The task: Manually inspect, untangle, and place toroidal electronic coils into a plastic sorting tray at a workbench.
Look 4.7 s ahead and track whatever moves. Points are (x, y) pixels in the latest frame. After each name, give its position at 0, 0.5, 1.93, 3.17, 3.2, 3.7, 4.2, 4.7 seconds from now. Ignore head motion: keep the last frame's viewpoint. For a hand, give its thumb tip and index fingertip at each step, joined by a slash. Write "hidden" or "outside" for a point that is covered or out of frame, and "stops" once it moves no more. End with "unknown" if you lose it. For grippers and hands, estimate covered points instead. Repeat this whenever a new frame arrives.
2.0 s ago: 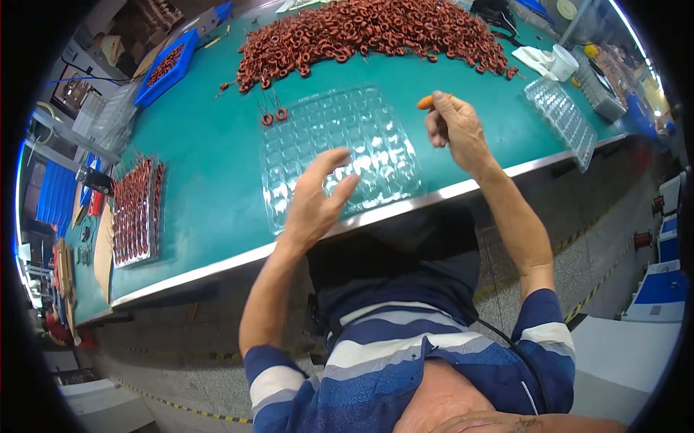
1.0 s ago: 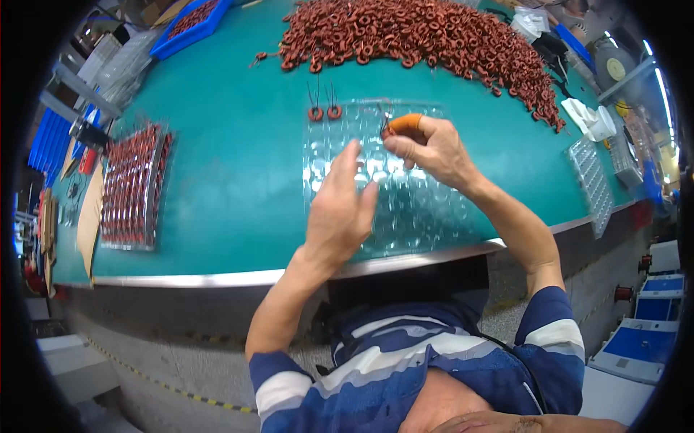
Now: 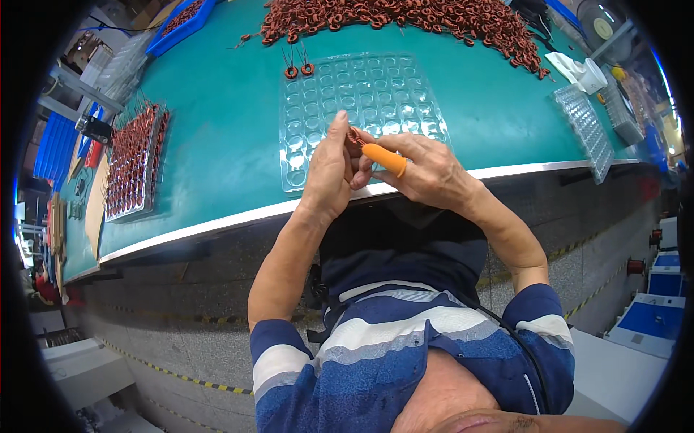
copper toroidal coil: (354, 136) (366, 145) (359, 139) (376, 160) (377, 160) (389, 160) (377, 154) (376, 160)
left hand: (335, 113)/(369, 139) (382, 154)/(382, 136) (375, 143)/(377, 125) (374, 145)/(392, 172) (376, 146)/(392, 172) (391, 156)/(403, 166) (391, 157)/(381, 129) (392, 174)/(386, 148)
right hand: (382, 174)/(373, 152) (398, 140)/(392, 131) (400, 137)/(388, 132) (419, 146)/(409, 134) (421, 145)/(410, 133) (417, 126)/(403, 132) (403, 141)/(399, 154) (400, 155)/(405, 156)

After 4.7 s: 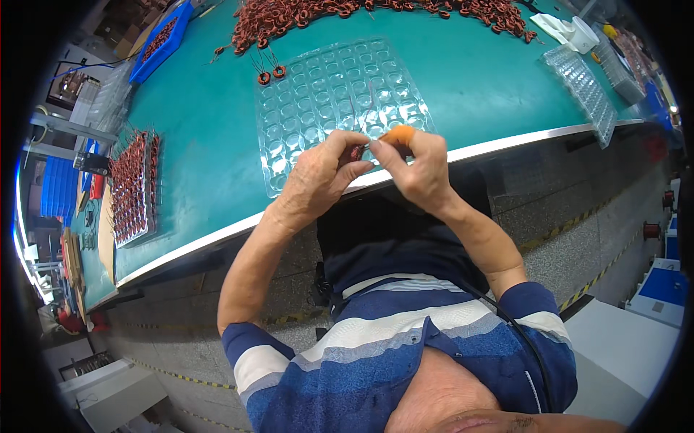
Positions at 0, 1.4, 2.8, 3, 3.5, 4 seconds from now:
copper toroidal coil: (355, 153) (347, 142) (294, 65) stops
copper toroidal coil: hidden hidden hidden (341, 7) (346, 1) (332, 119)
left hand: (370, 166)/(360, 140) (350, 143)/(364, 141) (323, 163)/(319, 152) (320, 165)/(316, 154) (300, 148)/(295, 132) (349, 123)/(341, 105)
right hand: (374, 145)/(382, 144) (382, 107)/(372, 124) (326, 10)/outside (342, 13)/(346, 8) (357, 6)/(358, 10) (348, 99)/(350, 110)

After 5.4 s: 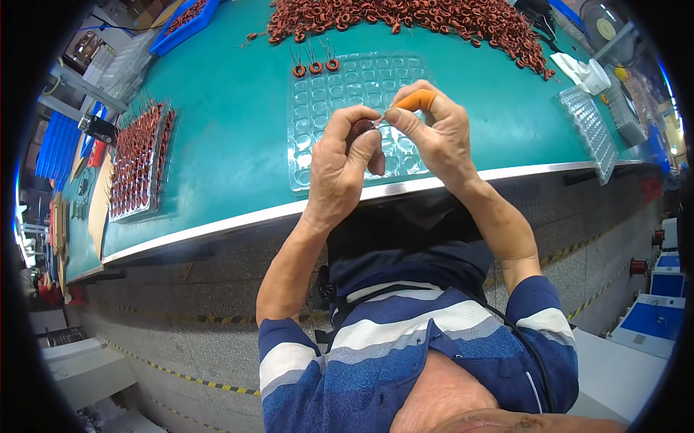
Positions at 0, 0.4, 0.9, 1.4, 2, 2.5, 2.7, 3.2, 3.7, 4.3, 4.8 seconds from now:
copper toroidal coil: (361, 129) (353, 126) (357, 134) (356, 136) (364, 146) (370, 138) (368, 144) (364, 153) (355, 143) (354, 130) (347, 63)
left hand: (376, 131)/(377, 118) (365, 129)/(363, 108) (367, 139)/(367, 127) (365, 135)/(372, 130) (371, 142)/(377, 141) (377, 143)/(372, 128) (375, 155)/(373, 133) (365, 169)/(360, 153) (360, 140)/(363, 128) (360, 136)/(359, 122) (367, 165)/(366, 151)
right hand: (388, 117)/(391, 112) (400, 122)/(387, 116) (399, 114)/(391, 112) (398, 122)/(393, 115) (397, 129)/(390, 124) (391, 129)/(385, 139) (390, 133)/(386, 146) (381, 147)/(379, 156) (375, 126)/(373, 135) (370, 114)/(367, 111) (349, 51)/(349, 50)

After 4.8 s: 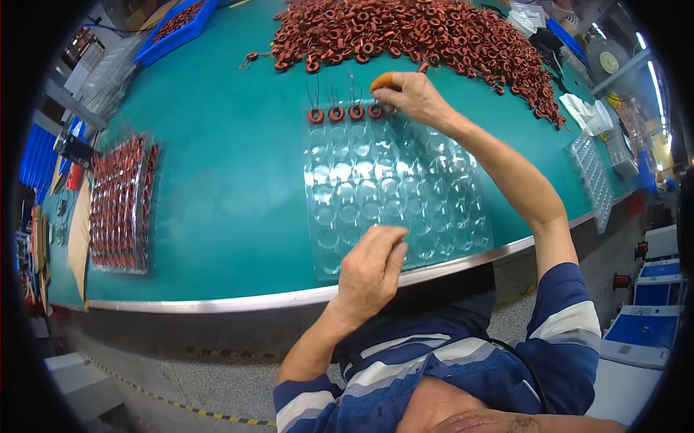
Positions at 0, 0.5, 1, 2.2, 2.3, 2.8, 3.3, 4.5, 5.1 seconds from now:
copper toroidal coil: hidden (427, 62) (458, 132) (430, 222) (436, 218) (425, 215) (429, 217) (417, 220) (438, 226)
left hand: (402, 248)/(402, 233) (407, 249)/(408, 235) (413, 237)/(414, 214) (459, 250)/(462, 230) (465, 240)/(470, 222) (466, 244)/(469, 227) (467, 246)/(469, 227) (460, 248)/(462, 238) (474, 259)/(473, 239)
right hand: (375, 92)/(373, 89) (425, 63)/(427, 58) (481, 126)/(467, 126) (476, 232)/(476, 227) (482, 256)/(496, 253) (488, 227)/(475, 221) (487, 249)/(478, 239) (489, 235)/(479, 226) (501, 243)/(482, 248)

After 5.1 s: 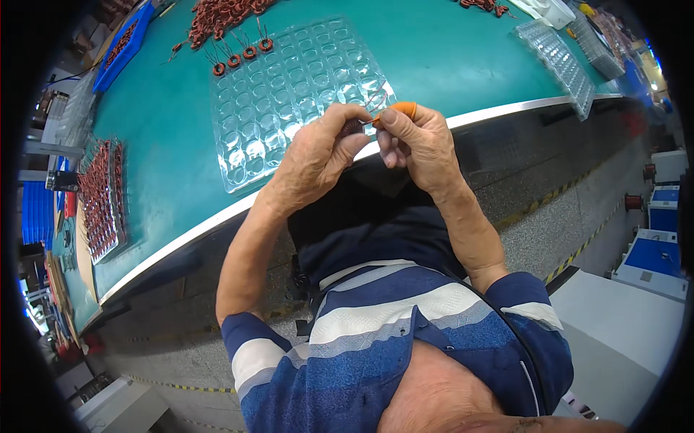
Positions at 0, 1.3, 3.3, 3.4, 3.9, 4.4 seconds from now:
copper toroidal coil: (354, 127) (371, 122) (282, 39) stops
left hand: (364, 135)/(362, 116) (382, 125)/(382, 112) (317, 143)/(310, 129) (322, 144)/(315, 130) (320, 144)/(316, 134) (308, 137)/(304, 125)
right hand: (389, 109)/(376, 124) (399, 110)/(400, 105) outside outside outside outside

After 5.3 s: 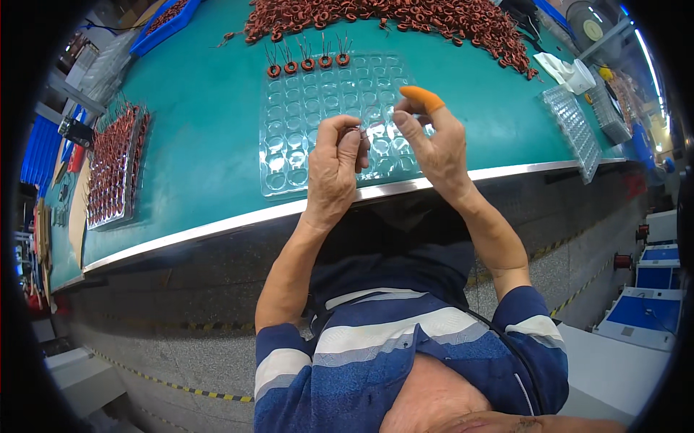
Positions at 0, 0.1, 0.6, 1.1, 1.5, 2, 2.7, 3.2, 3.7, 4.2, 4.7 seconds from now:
copper toroidal coil: (352, 133) (357, 134) (361, 141) (361, 134) (350, 128) (354, 128) (359, 142) (342, 128) (368, 140) (359, 168) (343, 160)
left hand: (360, 133)/(359, 124) (364, 136)/(365, 124) (370, 150)/(369, 129) (374, 132)/(377, 125) (364, 133)/(363, 115) (368, 137)/(367, 121) (373, 141)/(377, 142) (352, 121)/(361, 121) (374, 145)/(377, 134) (353, 192)/(370, 173) (358, 175)/(348, 156)
right hand: (394, 113)/(399, 99) (388, 111)/(385, 107) (387, 130)/(390, 129) (399, 118)/(397, 124) (407, 132)/(399, 122) (410, 113)/(397, 129) (403, 129)/(391, 135) (424, 125)/(412, 125) (396, 134)/(387, 151) (376, 155)/(374, 169) (370, 153)/(370, 158)

